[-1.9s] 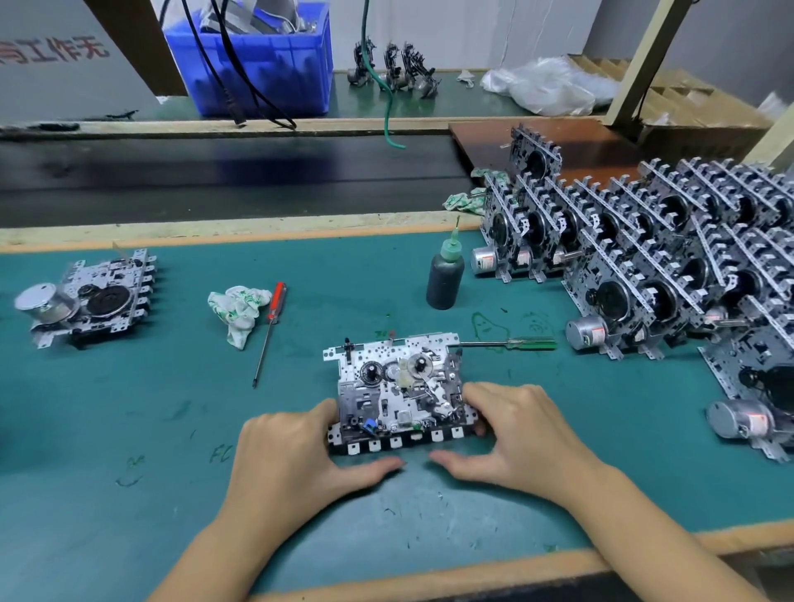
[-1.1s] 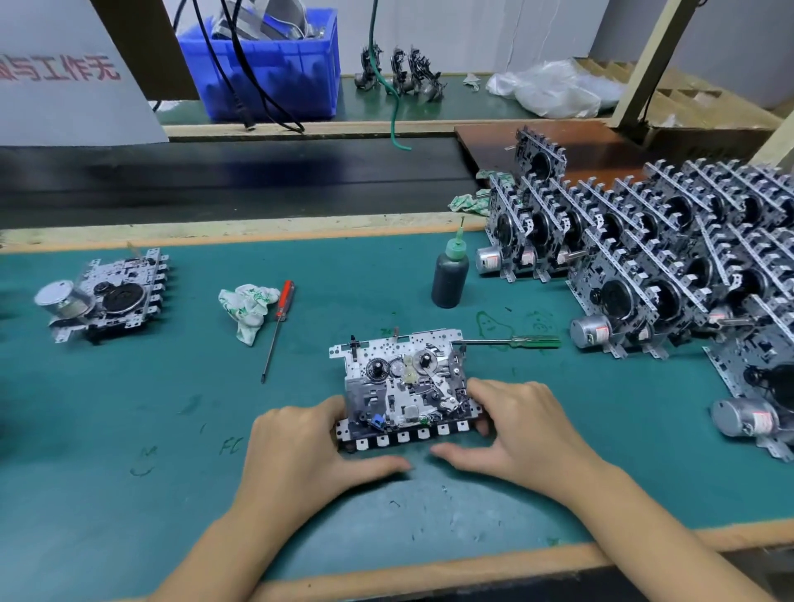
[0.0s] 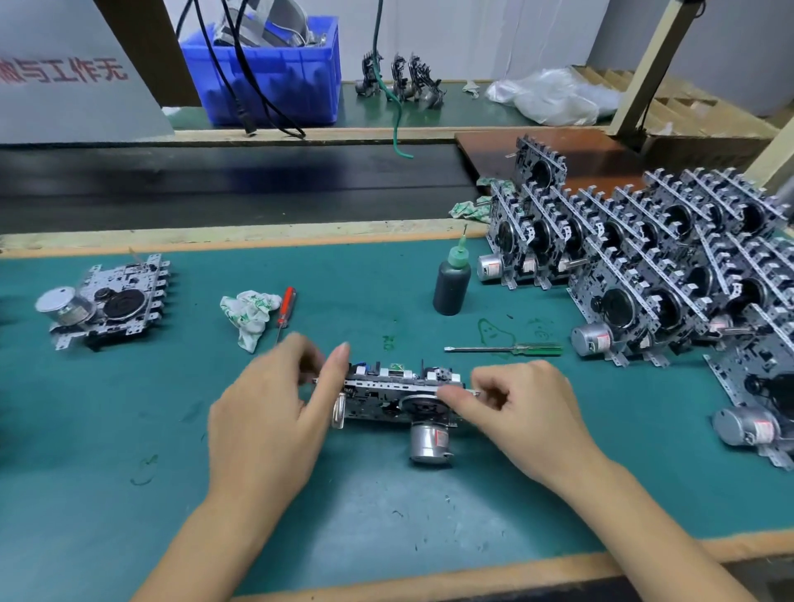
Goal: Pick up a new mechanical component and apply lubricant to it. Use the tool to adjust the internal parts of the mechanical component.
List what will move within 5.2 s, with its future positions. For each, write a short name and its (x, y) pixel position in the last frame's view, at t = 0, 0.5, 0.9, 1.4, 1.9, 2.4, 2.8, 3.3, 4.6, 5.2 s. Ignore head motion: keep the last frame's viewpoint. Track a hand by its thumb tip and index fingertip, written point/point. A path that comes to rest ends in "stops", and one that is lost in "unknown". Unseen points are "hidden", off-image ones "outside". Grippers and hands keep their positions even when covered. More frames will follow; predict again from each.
metal cassette mechanism with motor: (397, 401) (409, 401) (410, 402) (410, 403) (410, 402) (410, 401) (411, 402) (412, 400) (410, 156) (453, 195)
left hand: (340, 347)/(329, 389) (419, 365)/(426, 364) (424, 367)/(430, 367) (425, 367)/(433, 370) (424, 365)/(434, 370) (424, 366)/(432, 369) (423, 367)/(431, 367) (426, 367)/(430, 342) (393, 73)/(394, 70) (442, 215)/(454, 137)
right hand: (440, 390)/(492, 418) (411, 417)/(421, 383) (412, 416)/(433, 380) (410, 413)/(433, 378) (446, 411)/(472, 410) (411, 415)/(419, 376) (408, 416)/(419, 379) (447, 414)/(467, 406) (407, 86)/(445, 116) (450, 145)/(469, 163)

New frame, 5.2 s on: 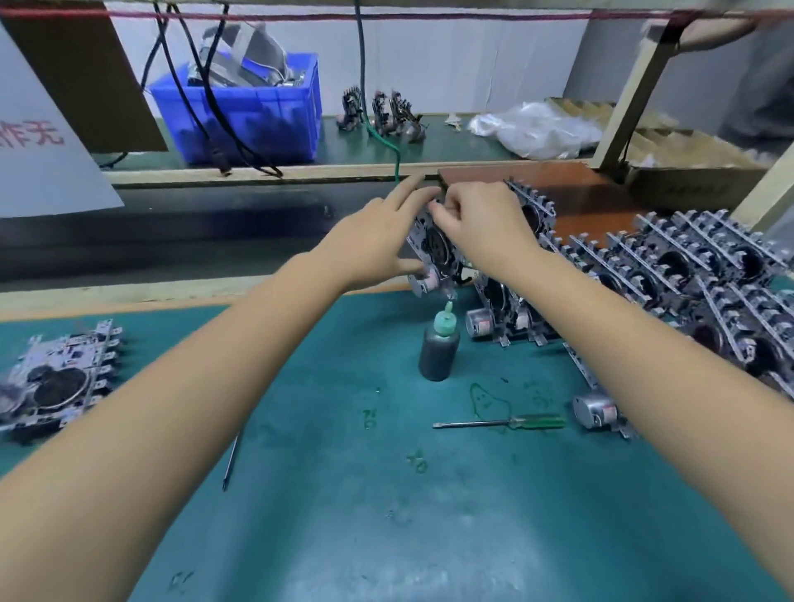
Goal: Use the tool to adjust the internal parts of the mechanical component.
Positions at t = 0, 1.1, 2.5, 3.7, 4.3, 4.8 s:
metal cassette mechanism with motor: (437, 248) (469, 298) (457, 284) stops
metal cassette mechanism with motor: (52, 382) (52, 382) (47, 369) (412, 491) (412, 489) (401, 491)
left hand: (426, 270)/(435, 187) (443, 311)/(466, 230) (5, 377)/outside (380, 579)/(371, 403) (388, 576)/(373, 395) (388, 581)/(367, 390)
right hand: (431, 197)/(453, 219) (465, 241)/(471, 259) (93, 357)/(97, 363) (452, 409)/(462, 451) (454, 414)/(468, 446) (423, 584)/(390, 398)

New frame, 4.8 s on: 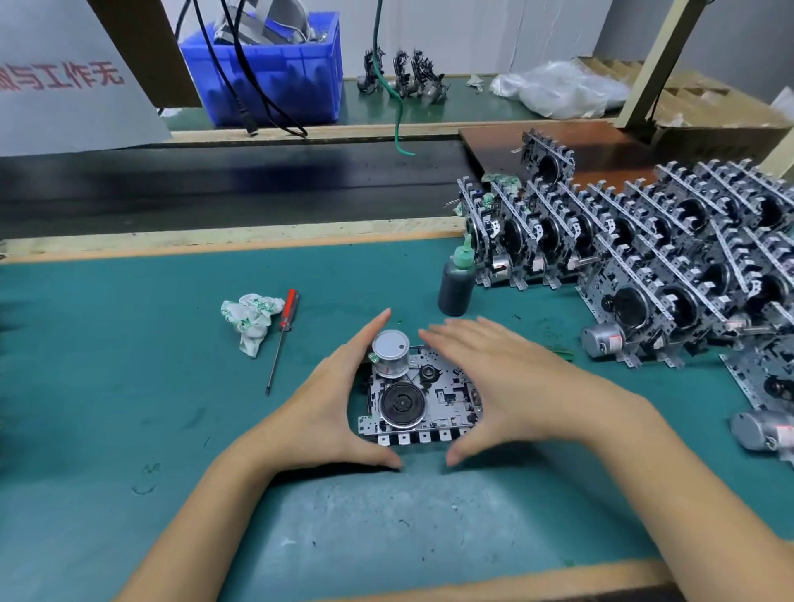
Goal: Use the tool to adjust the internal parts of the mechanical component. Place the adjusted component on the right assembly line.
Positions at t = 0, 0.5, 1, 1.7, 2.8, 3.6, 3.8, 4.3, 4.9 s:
metal cassette mechanism with motor: (422, 395) (414, 365) (351, 344) (379, 365) (379, 372) (376, 350) (377, 347) (373, 361) (378, 362)
green-handled screwdriver: (561, 355) (561, 355) (561, 355) (470, 365) hidden (484, 367) (481, 370) (457, 342) (481, 365)
left hand: (410, 464)/(393, 308) (349, 407)/(390, 333) (308, 282)/(417, 307) (334, 311)/(416, 333) (341, 308)/(376, 339) (300, 292)/(408, 318) (304, 287)/(418, 315) (329, 306)/(415, 328) (350, 311)/(420, 329)
right hand: (440, 468)/(412, 322) (441, 436)/(394, 359) (383, 365)/(400, 387) (423, 336)/(434, 371) (411, 365)/(470, 409) (436, 326)/(443, 367) (434, 330)/(446, 370) (445, 321)/(456, 350) (451, 277)/(462, 269)

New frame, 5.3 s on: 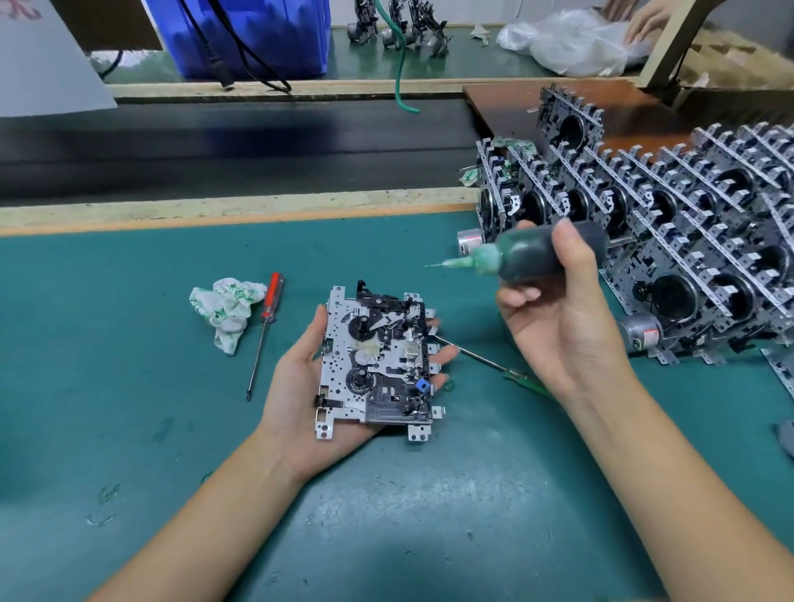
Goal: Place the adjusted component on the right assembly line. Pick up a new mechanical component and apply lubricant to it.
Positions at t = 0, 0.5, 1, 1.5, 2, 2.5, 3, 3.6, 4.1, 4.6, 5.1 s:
metal cassette mechanism with motor: (377, 364) (376, 364) (377, 363) (376, 363) (383, 352) (372, 360) (391, 418) (405, 392) (410, 384) (414, 379) (418, 382)
dark lubricant bottle with green nozzle: (536, 253) (517, 282) (507, 286) (514, 271) (481, 269) (461, 283) stops
left hand: (344, 304)/(425, 323) (343, 300)/(426, 321) (342, 301)/(426, 322) (343, 302)/(425, 323) (304, 282)/(425, 316) (316, 275)/(432, 316) (358, 295)/(403, 363) (416, 480)/(325, 467) (413, 464)/(323, 459) (421, 475)/(346, 447) (410, 468)/(329, 459)
right hand: (545, 227)/(516, 235) (522, 236)/(512, 272) (510, 240)/(513, 285) (523, 230)/(506, 251) (462, 280)/(474, 248) (462, 295)/(490, 250) (451, 449)/(472, 384) (446, 433)/(501, 417) (446, 436)/(508, 427) (446, 430)/(506, 421) (454, 430)/(516, 416)

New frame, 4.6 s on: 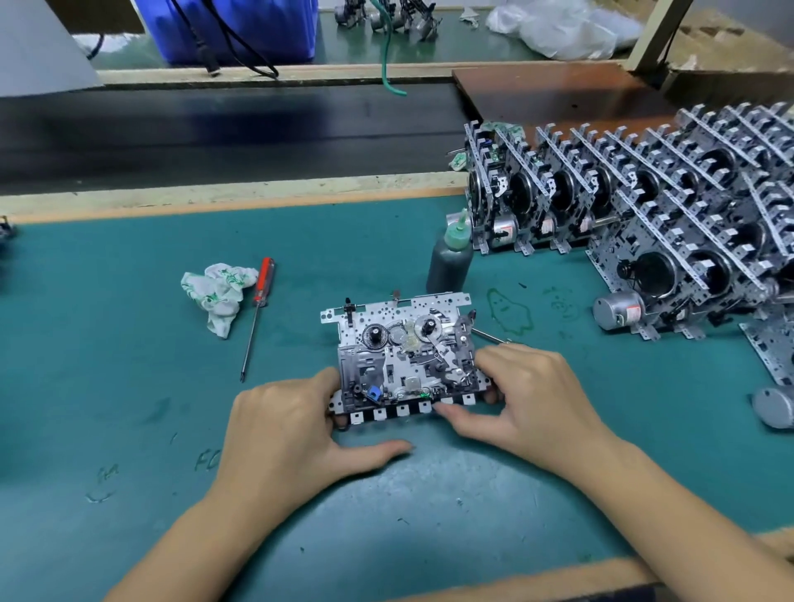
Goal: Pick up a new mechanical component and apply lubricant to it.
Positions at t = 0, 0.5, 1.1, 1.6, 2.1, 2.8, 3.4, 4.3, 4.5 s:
metal cassette mechanism with motor: (403, 356) (407, 359) (406, 355) (408, 358) (404, 358) (399, 362) (410, 371) (404, 390) (405, 392)
left hand: (411, 446)/(338, 422) (401, 441)/(322, 435) (399, 409)/(323, 423) (406, 409)/(324, 425) (412, 422)/(319, 425) (397, 407)/(313, 434) (423, 444)/(324, 444) (320, 371)/(301, 440) (321, 342)/(313, 354)
right hand: (435, 404)/(493, 395) (442, 405)/(502, 390) (444, 400)/(499, 394) (442, 405)/(499, 397) (440, 406)/(493, 402) (432, 437)/(492, 406) (434, 423)/(503, 405) (470, 336)/(502, 429) (464, 374)/(471, 365)

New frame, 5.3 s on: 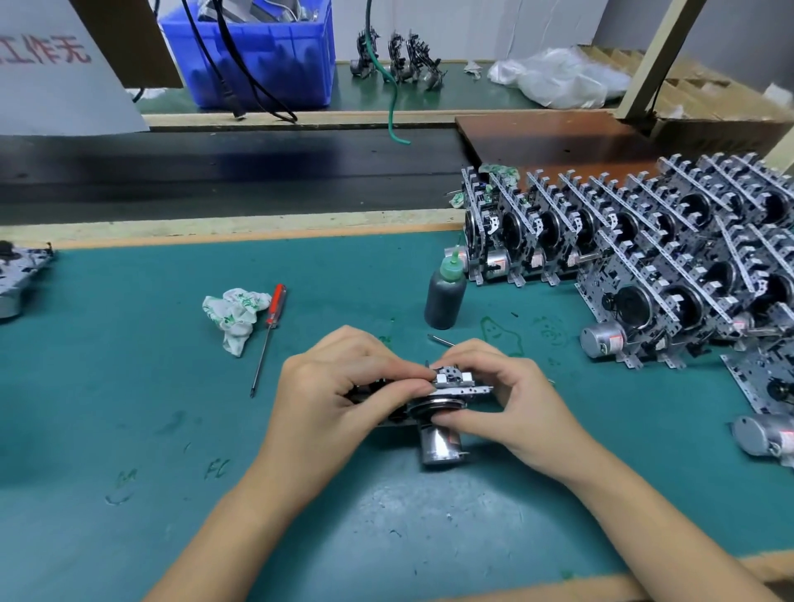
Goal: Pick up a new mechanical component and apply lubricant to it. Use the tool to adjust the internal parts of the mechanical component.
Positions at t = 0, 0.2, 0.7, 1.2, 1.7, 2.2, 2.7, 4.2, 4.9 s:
metal cassette mechanism with motor: (416, 403) (415, 404) (416, 404) (418, 402) (419, 401) (417, 401) (370, 390) (443, 236) (423, 216)
left hand: (430, 377)/(439, 367) (429, 376)/(437, 370) (430, 377)/(434, 369) (432, 380)/(432, 368) (430, 379)/(429, 367) (430, 384)/(431, 357) (327, 347)/(334, 348) (436, 258)/(448, 171) (30, 350)/(26, 328)
right hand: (430, 420)/(425, 378) (429, 422)/(423, 378) (460, 411)/(454, 394) (428, 417)/(429, 375) (438, 412)/(439, 361) (457, 421)/(472, 392) (346, 360)/(396, 353) (450, 180)/(445, 177) outside/(15, 318)

